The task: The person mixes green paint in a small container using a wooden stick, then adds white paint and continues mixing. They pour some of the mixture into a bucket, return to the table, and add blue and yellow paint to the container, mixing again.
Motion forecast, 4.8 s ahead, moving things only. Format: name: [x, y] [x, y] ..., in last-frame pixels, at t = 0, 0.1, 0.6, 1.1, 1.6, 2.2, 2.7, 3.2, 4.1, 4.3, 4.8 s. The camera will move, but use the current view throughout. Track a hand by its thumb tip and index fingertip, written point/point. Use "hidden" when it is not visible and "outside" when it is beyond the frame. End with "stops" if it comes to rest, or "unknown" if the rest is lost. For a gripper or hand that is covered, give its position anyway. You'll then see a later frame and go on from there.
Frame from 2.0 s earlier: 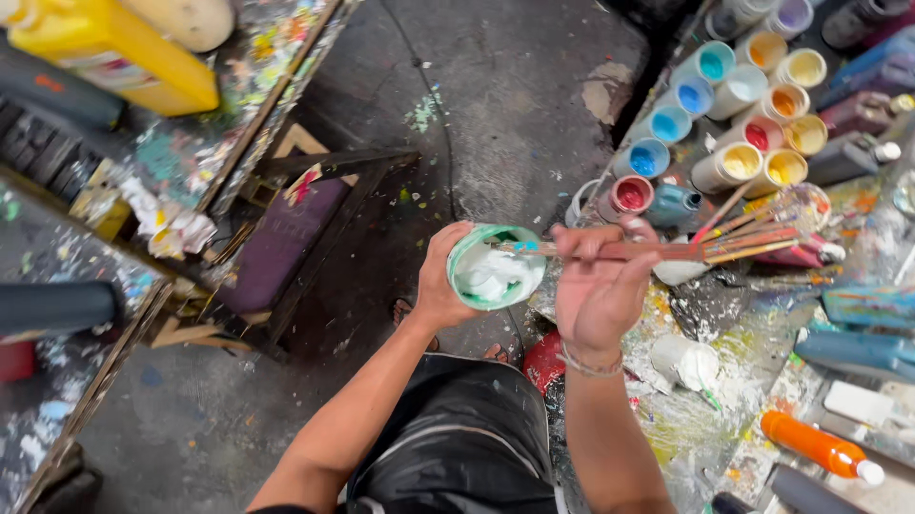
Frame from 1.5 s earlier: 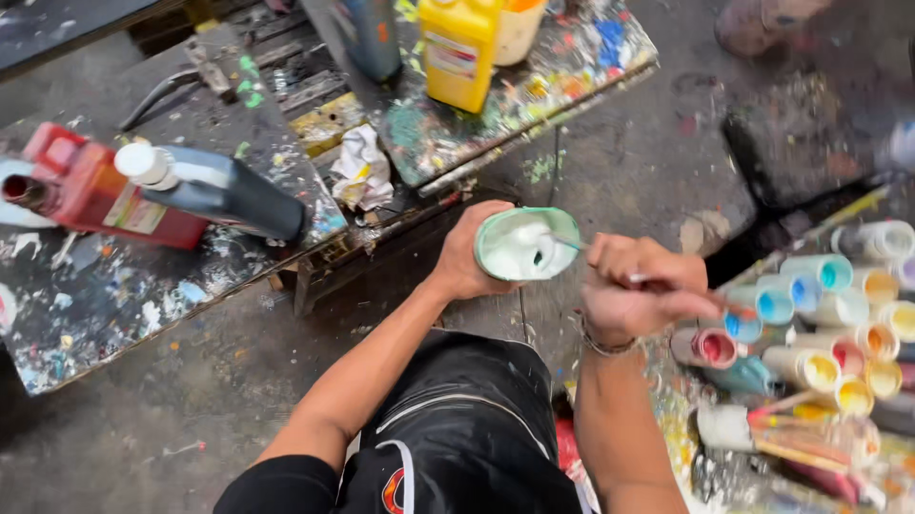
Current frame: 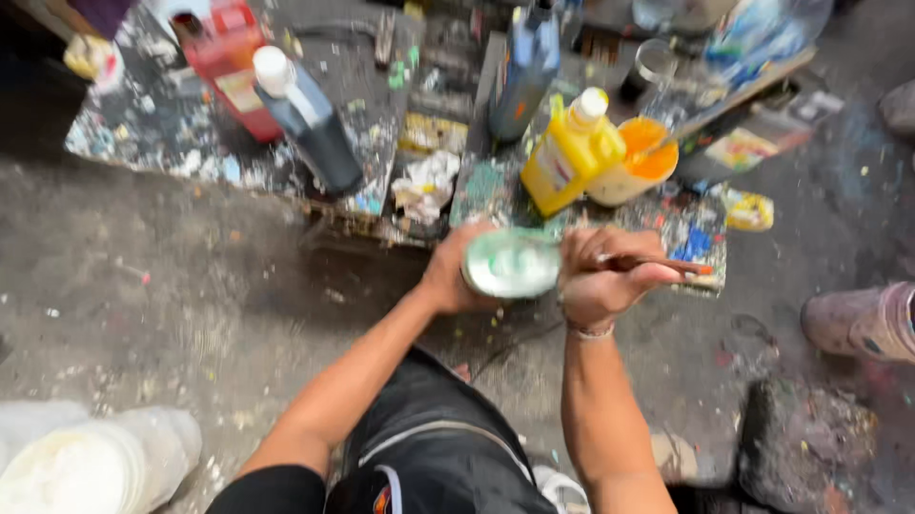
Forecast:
small green-stained plastic mixing cup: [512, 263] [503, 232] [493, 209] [497, 205] [495, 212] [497, 205] [501, 206] [504, 198] stops
wooden stirring stick with orange tip: [622, 260] [581, 273] [530, 208] [530, 191] [558, 175] [544, 182] [585, 189] [577, 170] stops
left hand: [504, 301]/[492, 230] [515, 260]/[503, 185] [488, 252]/[474, 186] [496, 243]/[484, 183] [494, 250]/[481, 188] [496, 243]/[484, 179] [496, 250]/[481, 181] [454, 283]/[447, 269] outside outside outside
right hand: [676, 276]/[604, 266] [593, 294]/[549, 287] [542, 203]/[506, 215] [563, 189]/[510, 210] [605, 177]/[538, 183] [586, 189]/[526, 193] [631, 213]/[574, 195] [586, 344]/[607, 336] outside outside outside

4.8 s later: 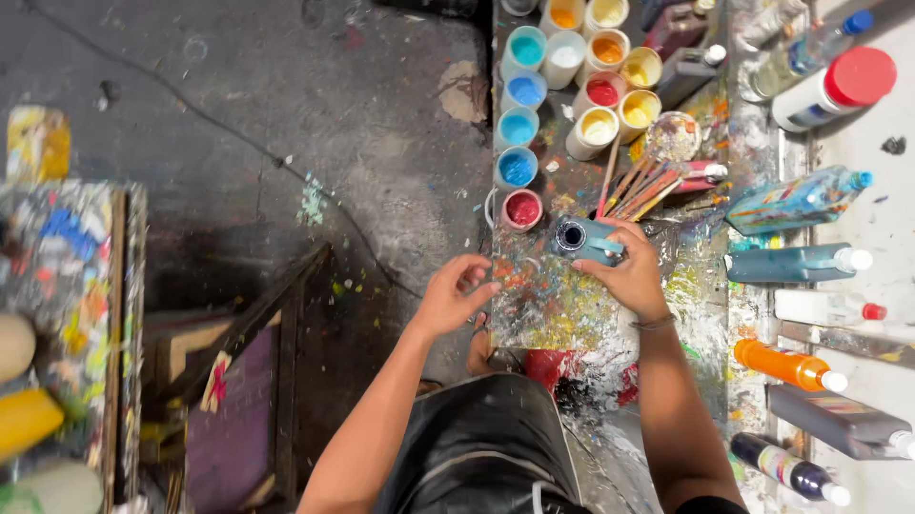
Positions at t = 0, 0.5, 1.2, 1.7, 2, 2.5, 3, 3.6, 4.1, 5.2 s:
open teal pigment jug: [588, 241] [313, 388] outside [20, 490] [4, 463] outside outside outside outside outside
left hand: [497, 289]/[488, 268] [339, 424]/[308, 351] outside outside outside outside outside outside outside outside
right hand: [576, 262]/[606, 255] [364, 385]/[383, 343] [205, 498]/[156, 451] [104, 459]/[19, 431] [93, 433]/outside [46, 445]/outside [36, 445]/outside [52, 428]/outside [47, 429]/outside [26, 449]/outside

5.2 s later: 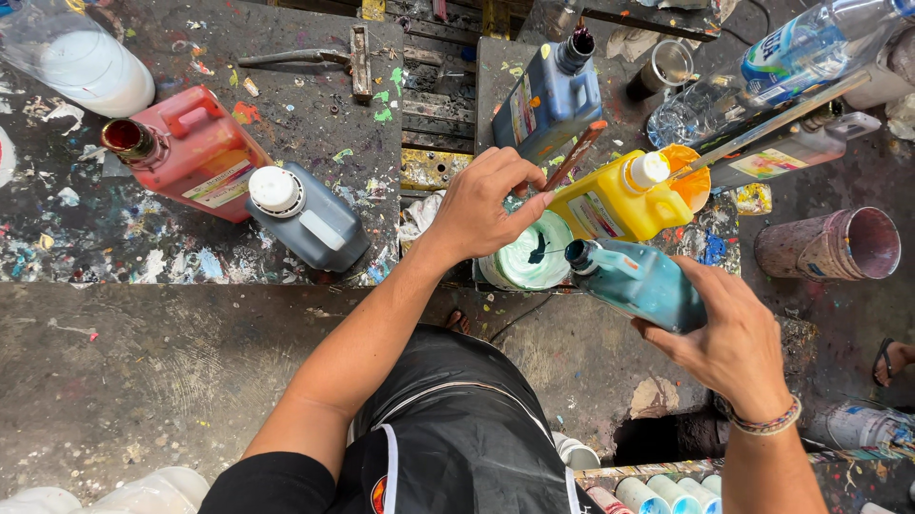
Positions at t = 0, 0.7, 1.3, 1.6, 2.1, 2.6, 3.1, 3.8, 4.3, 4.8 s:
wooden stirring stick with orange tip: [565, 168] [534, 176] [534, 176] [535, 173] [610, 236] [637, 242] [648, 249] [648, 248] [628, 250] [610, 246]
open teal pigment jug: [638, 283] [759, 249] [768, 216] stops
left hand: [545, 194]/[538, 187] [511, 306]/[475, 235] [534, 294]/[494, 227] stops
right hand: [640, 330]/[673, 261] [718, 251]/[800, 255] [703, 276]/[749, 262] [559, 158]/[530, 150] [698, 237]/[631, 235] [722, 246]/[642, 241] [726, 257]/[660, 246] [729, 261]/[664, 246] [673, 254]/[609, 251] [673, 245]/[605, 253]

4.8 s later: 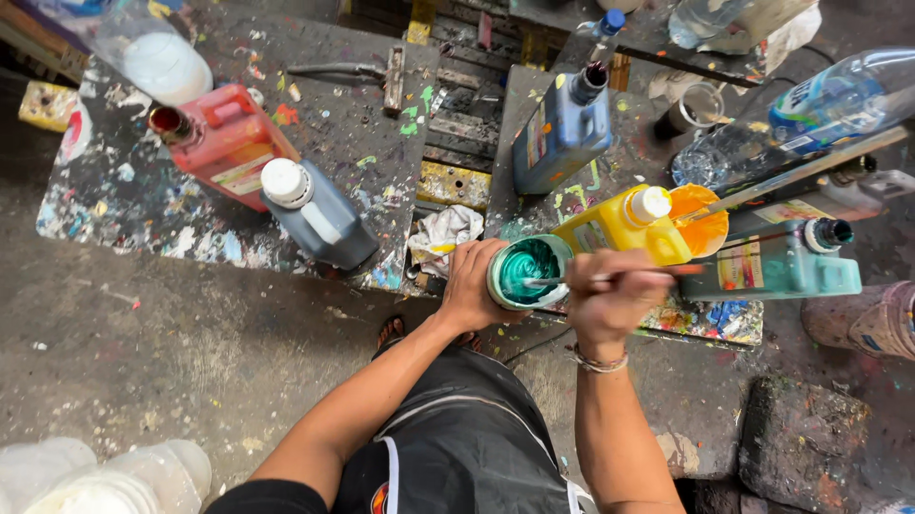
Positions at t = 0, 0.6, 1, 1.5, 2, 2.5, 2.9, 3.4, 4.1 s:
wooden stirring stick with orange tip: [612, 276] [628, 273] [651, 274] [631, 271] [595, 269] [580, 272] [582, 265] [571, 264] [616, 255]
right hand: [664, 278]/[597, 279] [654, 270]/[589, 273] [715, 288]/[650, 268] [661, 273]/[599, 266] [635, 250]/[582, 263] [615, 258]/[562, 274] [665, 284]/[592, 278] [605, 247]/[556, 261] [641, 244]/[593, 262]

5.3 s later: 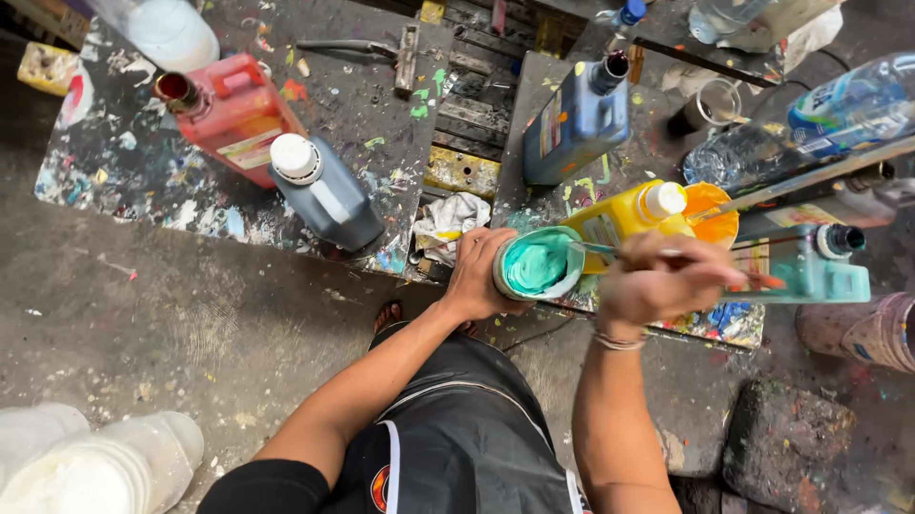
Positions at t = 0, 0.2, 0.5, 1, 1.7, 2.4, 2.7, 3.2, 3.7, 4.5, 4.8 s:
wooden stirring stick with orange tip: [672, 263] [549, 300] [614, 249] [646, 257] [597, 274] [650, 276] [647, 285] [594, 276] [614, 261] [615, 268] [683, 268]
right hand: [739, 282]/[656, 256] [541, 304]/[513, 317] [634, 244]/[587, 250] [705, 272]/[632, 253] [648, 279]/[568, 300] [672, 279]/[618, 277] [693, 293]/[618, 296] [633, 279]/[562, 270] [654, 257]/[585, 265] [671, 266]/[596, 269] [746, 287]/[654, 274]

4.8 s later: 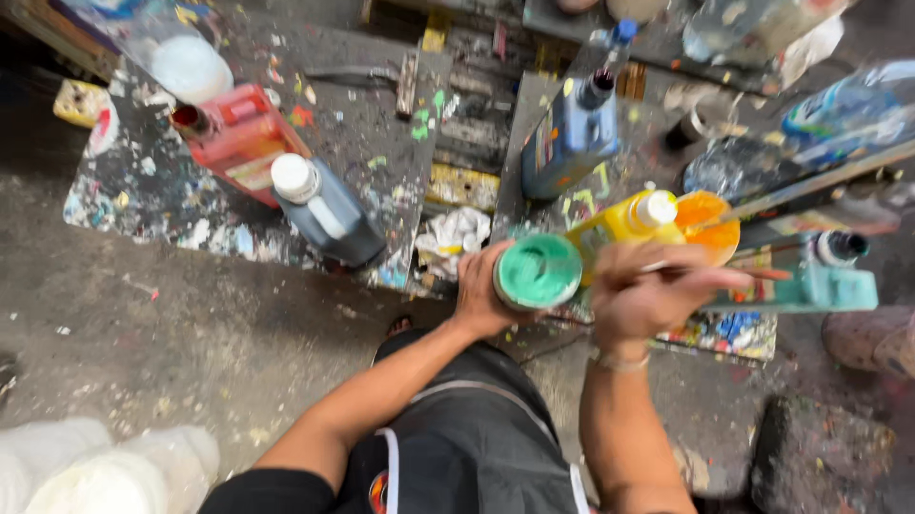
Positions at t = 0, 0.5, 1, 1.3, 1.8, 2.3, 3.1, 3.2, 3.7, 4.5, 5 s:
small green-stained plastic mixing cup: [538, 273] [530, 267] [536, 271] [539, 270] [542, 285] [524, 286] [524, 278] [526, 281] [534, 286] [535, 282] [535, 278]
wooden stirring stick with orange tip: [672, 268] [608, 269] [603, 276] [663, 274] [601, 345] [600, 280] [658, 297] [640, 296] [643, 287] [628, 274] [646, 287]
left hand: [541, 316]/[510, 245] [532, 308]/[517, 238] [531, 314]/[517, 243] [534, 311]/[514, 239] [540, 312]/[531, 253] [525, 321]/[517, 254] [527, 311]/[496, 250] [527, 312]/[498, 248] [519, 324]/[529, 250] [528, 317]/[524, 244] [522, 311]/[516, 240]
right hand: [735, 286]/[644, 276] [668, 263]/[592, 272] [655, 272]/[591, 277] [734, 296]/[664, 270] [633, 389]/[560, 354] [678, 288]/[597, 291] [732, 321]/[660, 298] [702, 314]/[635, 294] [696, 308]/[618, 293] [713, 295]/[635, 279] [729, 306]/[651, 290]

